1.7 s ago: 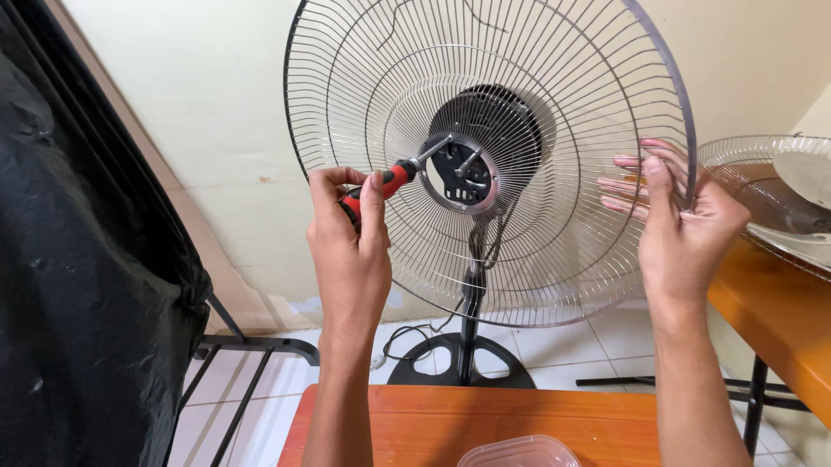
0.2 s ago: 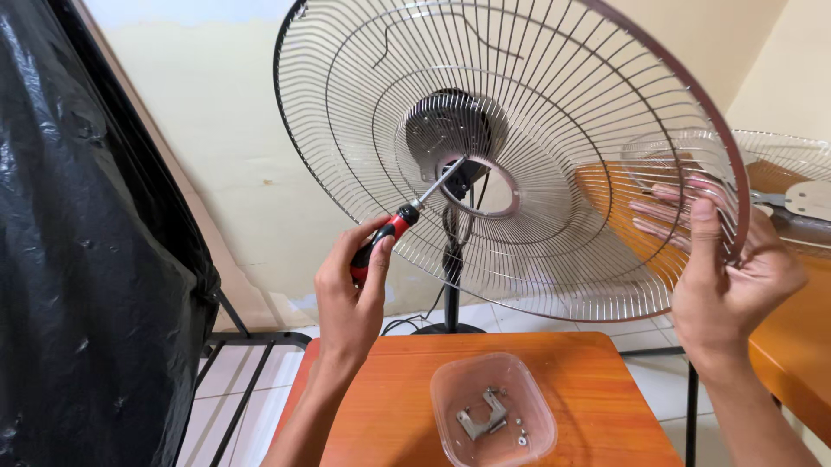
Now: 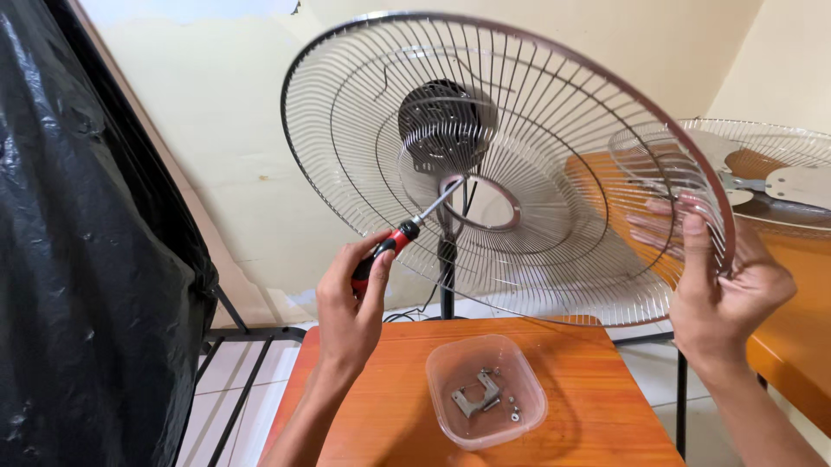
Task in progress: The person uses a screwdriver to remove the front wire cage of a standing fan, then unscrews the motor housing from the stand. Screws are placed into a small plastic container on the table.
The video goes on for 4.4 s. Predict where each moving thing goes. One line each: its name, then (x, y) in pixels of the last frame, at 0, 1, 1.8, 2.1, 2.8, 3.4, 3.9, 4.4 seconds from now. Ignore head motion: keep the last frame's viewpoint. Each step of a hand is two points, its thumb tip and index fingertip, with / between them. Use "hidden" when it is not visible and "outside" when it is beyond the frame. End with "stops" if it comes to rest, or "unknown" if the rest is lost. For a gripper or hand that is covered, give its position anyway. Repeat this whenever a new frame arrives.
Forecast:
red and black screwdriver: (404, 235) (398, 344) (403, 431) (405, 395) (417, 330) (504, 244) (592, 172) (614, 164)
wire fan cage with open center ring: (486, 195) (519, 275) (521, 284) (524, 276) (544, 225) (697, 113) (756, 130) (757, 163)
left hand: (385, 255)/(386, 236) (379, 368)/(379, 336) (393, 440)/(390, 427) (379, 395)/(380, 382) (418, 365)/(427, 345) (516, 272)/(504, 255) (608, 194)/(585, 174) (631, 185)/(615, 177)
right hand: (694, 218)/(694, 204) (789, 347)/(800, 334) (812, 361)/(826, 351) (818, 342)/(807, 331) outside/(812, 274) outside outside outside

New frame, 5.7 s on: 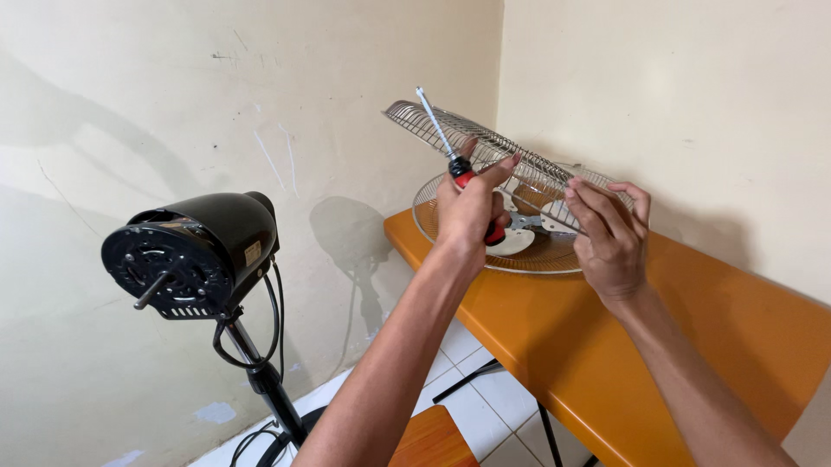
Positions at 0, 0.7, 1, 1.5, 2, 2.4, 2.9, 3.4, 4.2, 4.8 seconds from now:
red and black screwdriver: (461, 170) (392, 244) (402, 244) (425, 220) (428, 222) (428, 227) (422, 239) (368, 257) (146, 318) (166, 326)
wire fan cage with open center ring: (522, 163) (493, 195) (503, 180) (528, 184) (528, 179) (530, 184) (529, 190) (509, 182) stops
black fan motor housing: (192, 253) (192, 253) (192, 253) (192, 253) (192, 253) (192, 253) (192, 253) (192, 253) (219, 254) (236, 245)
left hand: (508, 164)/(467, 139) (425, 242)/(414, 201) (436, 246)/(427, 197) (462, 221)/(444, 232) (461, 221)/(444, 233) (459, 238)/(434, 247) (439, 240)/(431, 237) (368, 254)/(376, 253) (132, 310)/(154, 287) (195, 315)/(176, 318)
right hand: (592, 207)/(567, 192) (623, 248)/(620, 251) (643, 238)/(635, 235) (651, 218)/(648, 211) (635, 221)/(637, 220) (635, 237)/(651, 234) (576, 232)/(588, 213) (416, 246)/(414, 217) (255, 297)/(253, 243) (283, 277)/(292, 267)

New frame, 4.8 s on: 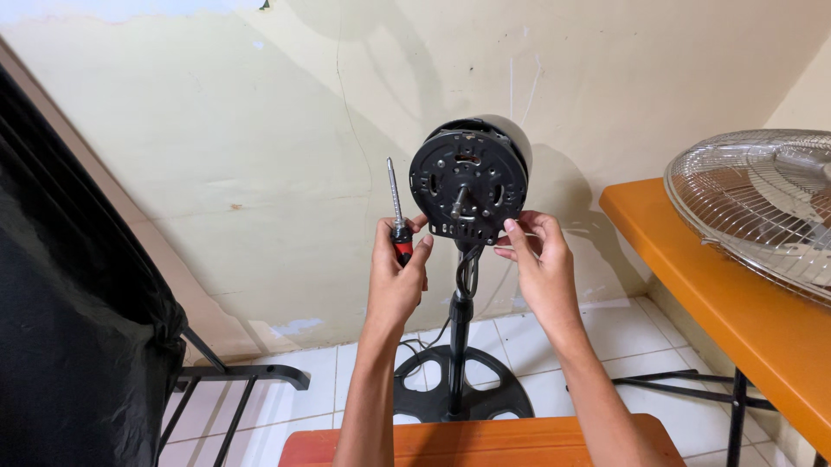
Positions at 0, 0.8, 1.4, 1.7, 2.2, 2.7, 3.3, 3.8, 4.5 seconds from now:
red and black screwdriver: (403, 237) (406, 249) (423, 245) (428, 251) (398, 232) (379, 223) (405, 223) stops
left hand: (428, 236)/(411, 233) (431, 242)/(417, 245) (431, 252)/(428, 231) (431, 253)/(422, 220) (390, 253)/(395, 223) (367, 240)/(350, 219) (399, 257)/(389, 231) (402, 254)/(389, 231) (404, 250)/(390, 226)
right hand: (511, 225)/(515, 217) (524, 218)/(523, 213) (476, 253)/(464, 205) (473, 258)/(473, 203) (473, 258)/(471, 204) (458, 278)/(462, 209) (460, 277)/(470, 195) stops

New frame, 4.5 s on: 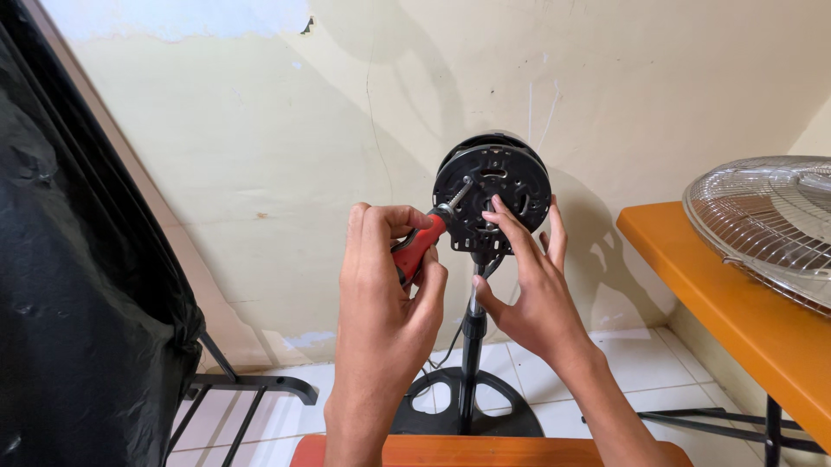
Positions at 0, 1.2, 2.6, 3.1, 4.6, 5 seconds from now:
red and black screwdriver: (431, 228) (432, 230) (424, 223) (420, 215) (396, 212) (396, 204)
left hand: (430, 251)/(418, 228) (428, 253)/(423, 231) (424, 246)/(415, 220) (413, 231)/(400, 216) (380, 215)/(349, 211) (387, 219)/(366, 203)
right hand: (477, 283)/(488, 212) (479, 281)/(492, 211) (491, 263)/(492, 216) (521, 243)/(537, 190) (514, 244)/(522, 194) (513, 239)/(524, 200)

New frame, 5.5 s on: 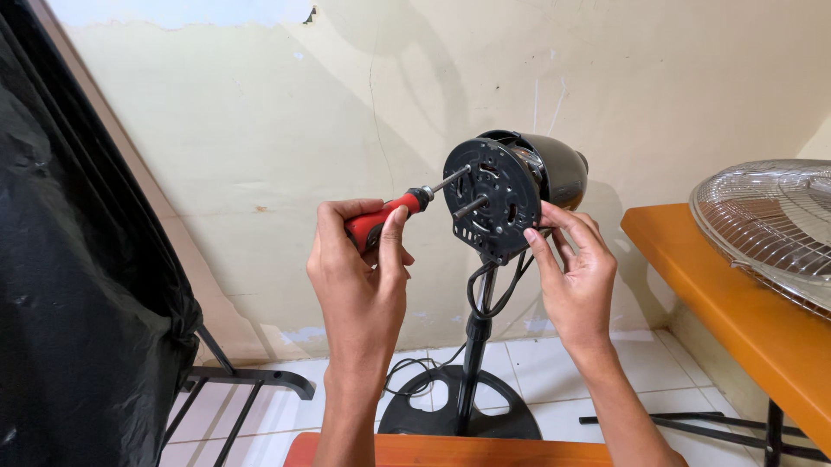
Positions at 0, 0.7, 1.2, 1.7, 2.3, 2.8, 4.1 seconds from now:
red and black screwdriver: (406, 205) (406, 206) (405, 200) (405, 192) (412, 190) (399, 184) (401, 199)
left hand: (397, 209)/(381, 213) (400, 213)/(374, 222) (404, 209)/(372, 213) (411, 194)/(392, 200) (421, 195)/(389, 183) (416, 190)/(373, 204) (365, 216)/(354, 190)

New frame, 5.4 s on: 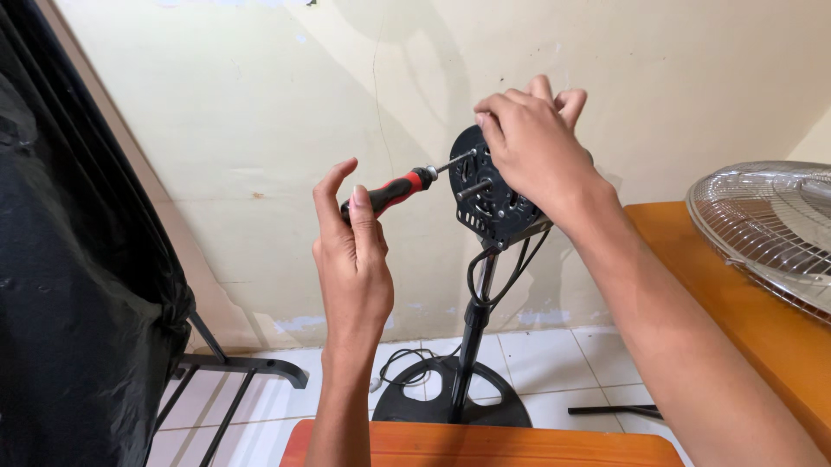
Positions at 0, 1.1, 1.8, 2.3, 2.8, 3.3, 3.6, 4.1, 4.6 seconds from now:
left hand: (357, 197)/(356, 171) (362, 189)/(348, 171) (371, 205)/(344, 194) (351, 190)/(351, 202) (349, 183)/(340, 191) (360, 185)/(345, 195) (358, 188)/(341, 200) (340, 183)/(343, 196) (352, 192)/(329, 151)
right hand: (483, 118)/(480, 118) (468, 169)/(471, 159) (468, 163)/(473, 161) (465, 165)/(472, 162) (462, 166)/(468, 161) stops

